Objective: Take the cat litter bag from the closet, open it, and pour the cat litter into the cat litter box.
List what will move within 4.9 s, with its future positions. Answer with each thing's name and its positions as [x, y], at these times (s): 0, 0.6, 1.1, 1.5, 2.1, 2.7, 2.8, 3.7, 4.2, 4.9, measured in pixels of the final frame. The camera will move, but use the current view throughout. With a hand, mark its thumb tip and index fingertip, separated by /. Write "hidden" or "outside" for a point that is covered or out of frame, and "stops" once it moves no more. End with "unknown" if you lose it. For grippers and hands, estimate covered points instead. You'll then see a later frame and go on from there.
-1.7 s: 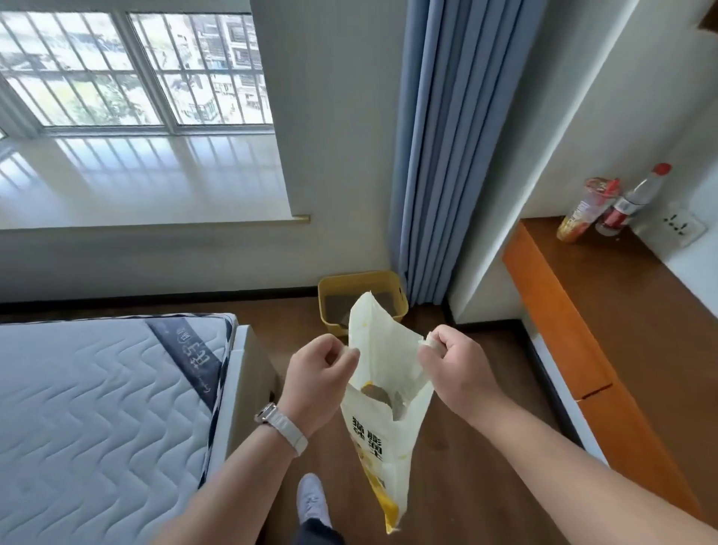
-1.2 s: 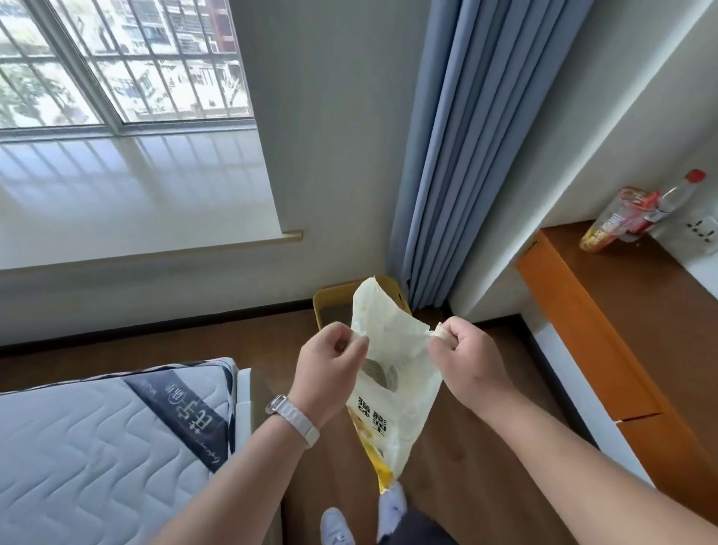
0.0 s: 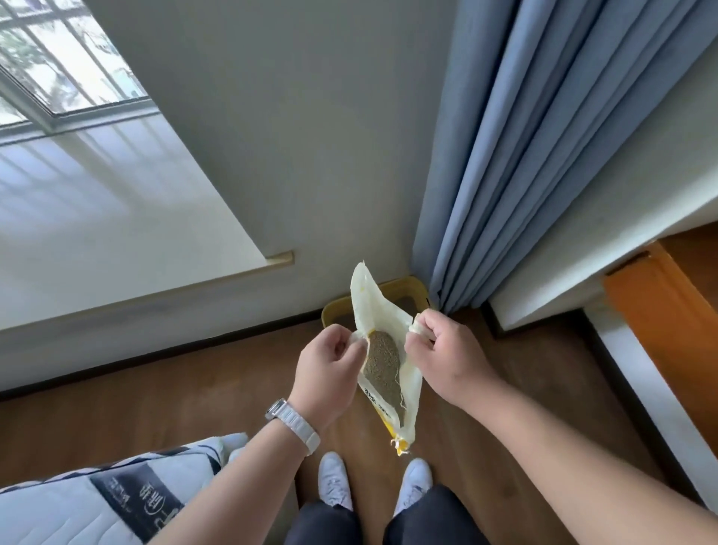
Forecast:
white and yellow cat litter bag: [387, 365] [365, 367] [372, 368] [374, 365] [375, 362] [379, 372] [378, 371] [390, 357] [382, 359] [380, 337]
left hand: [361, 340]/[352, 358] [356, 342]/[362, 339] [365, 342]/[373, 334] [369, 337]/[361, 343] [366, 346]/[369, 341] [369, 349]/[372, 341] [367, 346]/[368, 344] [394, 369]/[392, 343] [382, 335]/[379, 332] [362, 313]/[356, 309]
right hand: [412, 332]/[437, 344] [378, 342]/[386, 350] [374, 355]/[368, 344] [375, 361]/[379, 336] [389, 371]/[383, 371] [380, 345]/[375, 344] [380, 346]/[380, 348] [389, 338]/[389, 345] [386, 343]/[383, 333] [409, 346]/[406, 347]

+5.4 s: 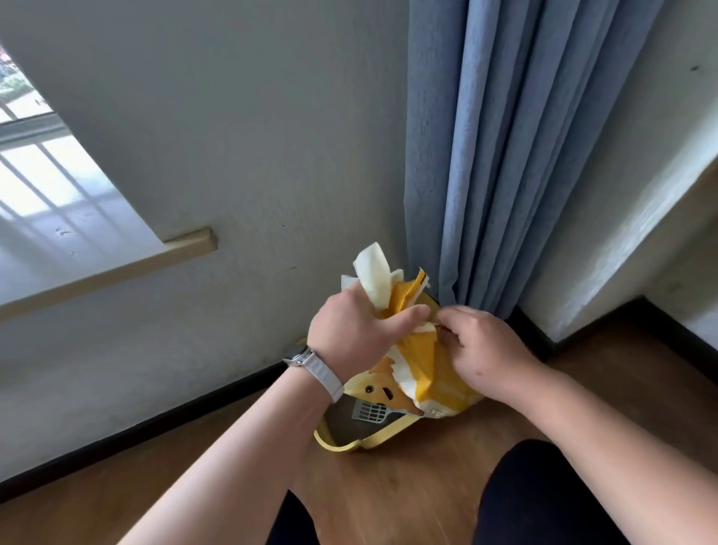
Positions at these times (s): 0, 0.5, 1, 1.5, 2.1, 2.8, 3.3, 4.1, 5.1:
white and yellow cat litter bag: [406, 360] [428, 346] [413, 337] [442, 337] [458, 318] [459, 285] [464, 273] [463, 294] [474, 297]
left hand: [428, 306]/[382, 313] [417, 295]/[404, 303] [383, 268]/[360, 222] [391, 295]/[393, 289] [417, 292]/[402, 290] [403, 254]/[391, 255] [413, 267]/[401, 267] [396, 299]/[392, 295] [409, 289]/[411, 285]
right hand: [445, 332]/[429, 331] [457, 343]/[454, 340] [467, 341]/[463, 344] [502, 300]/[519, 322] [518, 270]/[536, 292] [519, 214]/[522, 222] [514, 200]/[519, 206] [530, 235]/[532, 239] [554, 257]/[559, 262]

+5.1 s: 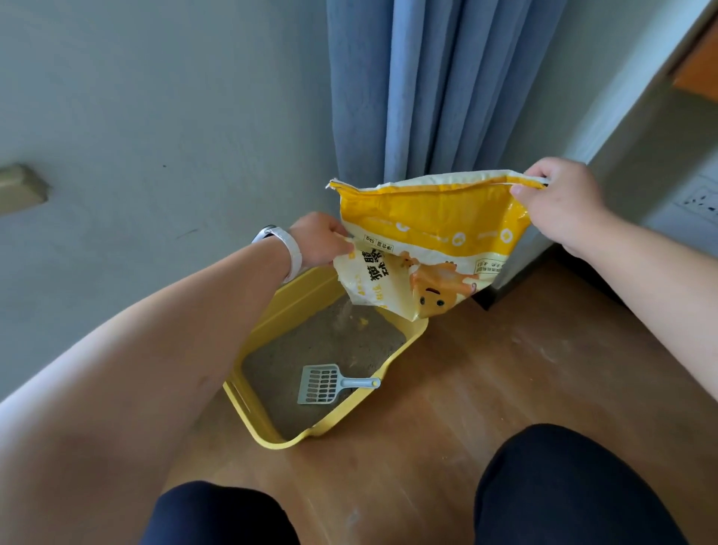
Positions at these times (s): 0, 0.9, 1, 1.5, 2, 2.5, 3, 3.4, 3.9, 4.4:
white and yellow cat litter bag: [426, 242] [458, 260] [455, 267] [441, 305] [431, 306] [426, 310] [455, 299] [479, 308] [509, 280] [543, 250]
left hand: [350, 242]/[351, 237] [373, 258]/[372, 255] [368, 261]/[366, 255] [370, 257]/[371, 241] [366, 250]/[366, 231] [393, 237]/[382, 225] [382, 253]/[371, 254] [433, 243]/[440, 244] [380, 266]/[372, 241] [447, 248]/[451, 253]
right hand: [513, 184]/[519, 189] [542, 194]/[546, 197] [542, 201]/[546, 204] [531, 302]/[534, 314] [488, 306]/[477, 266] [373, 247]/[385, 248] [456, 234]/[468, 250] [504, 247]/[505, 263] [537, 234]/[525, 246] [598, 213]/[586, 228]

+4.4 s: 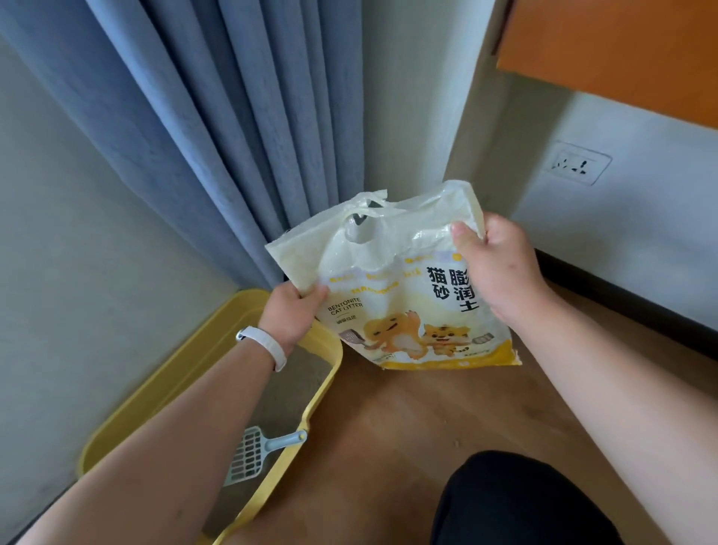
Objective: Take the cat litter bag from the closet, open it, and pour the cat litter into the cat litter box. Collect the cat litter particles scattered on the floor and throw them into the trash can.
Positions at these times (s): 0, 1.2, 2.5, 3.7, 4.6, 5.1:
white and yellow cat litter bag: [398, 287] hidden outside outside hidden hidden
left hand: [325, 283]/[332, 287] outside outside [159, 474]/[153, 417] [354, 444]/[355, 411] [403, 471]/[392, 439]
right hand: [455, 220]/[450, 236] outside outside [214, 443]/[208, 406] [425, 410]/[416, 386] [471, 443]/[453, 411]

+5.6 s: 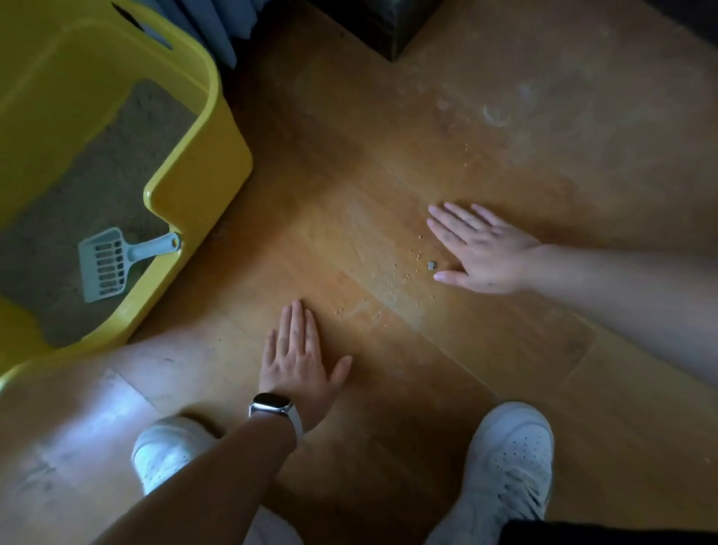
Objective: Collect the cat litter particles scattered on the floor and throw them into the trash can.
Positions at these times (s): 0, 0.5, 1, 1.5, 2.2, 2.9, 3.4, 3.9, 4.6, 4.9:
small pile of grey litter particles: [424, 266] [413, 268] [407, 275] [418, 261] [423, 263] [415, 264] [413, 265] [416, 264] [412, 263] [413, 270]
left hand: [347, 350]/[304, 304] [411, 335]/[378, 281] [384, 376]/[379, 320] [415, 332]/[406, 272] [412, 298]/[394, 239] [375, 338]/[382, 281] [388, 338]/[386, 288] [407, 328]/[402, 271] [410, 322]/[403, 267] [350, 265]/[366, 262]
right hand: [435, 273]/[431, 217] [424, 303]/[425, 249] [455, 399]/[419, 359] [452, 325]/[437, 274] [456, 302]/[459, 251] [455, 348]/[436, 303] [411, 335]/[407, 284] [445, 304]/[448, 261] [435, 279]/[429, 256] [417, 278]/[411, 257]

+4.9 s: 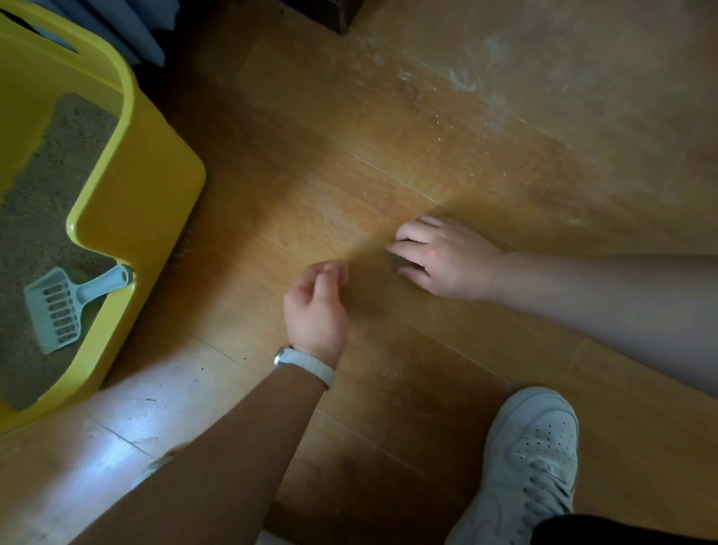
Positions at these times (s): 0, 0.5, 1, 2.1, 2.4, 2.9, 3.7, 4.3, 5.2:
small pile of grey litter particles: [398, 262] [395, 267] [393, 263] [322, 264] [327, 256] [330, 259] [326, 257] [329, 259] [322, 269]
left hand: [328, 269]/[346, 263] [309, 253]/[341, 240] [310, 256]/[344, 245] [297, 240]/[335, 228] [302, 235]/[341, 221] [305, 235]/[344, 223] [304, 235]/[342, 222] [305, 237]/[345, 225] [295, 250]/[337, 239]
right hand: [404, 270]/[395, 248] [408, 265]/[394, 257] [405, 259]/[397, 260] [423, 247]/[419, 253] [399, 268]/[400, 255] [404, 260]/[404, 266] [406, 265]/[408, 268] [407, 258]/[412, 267] [407, 259]/[407, 252]

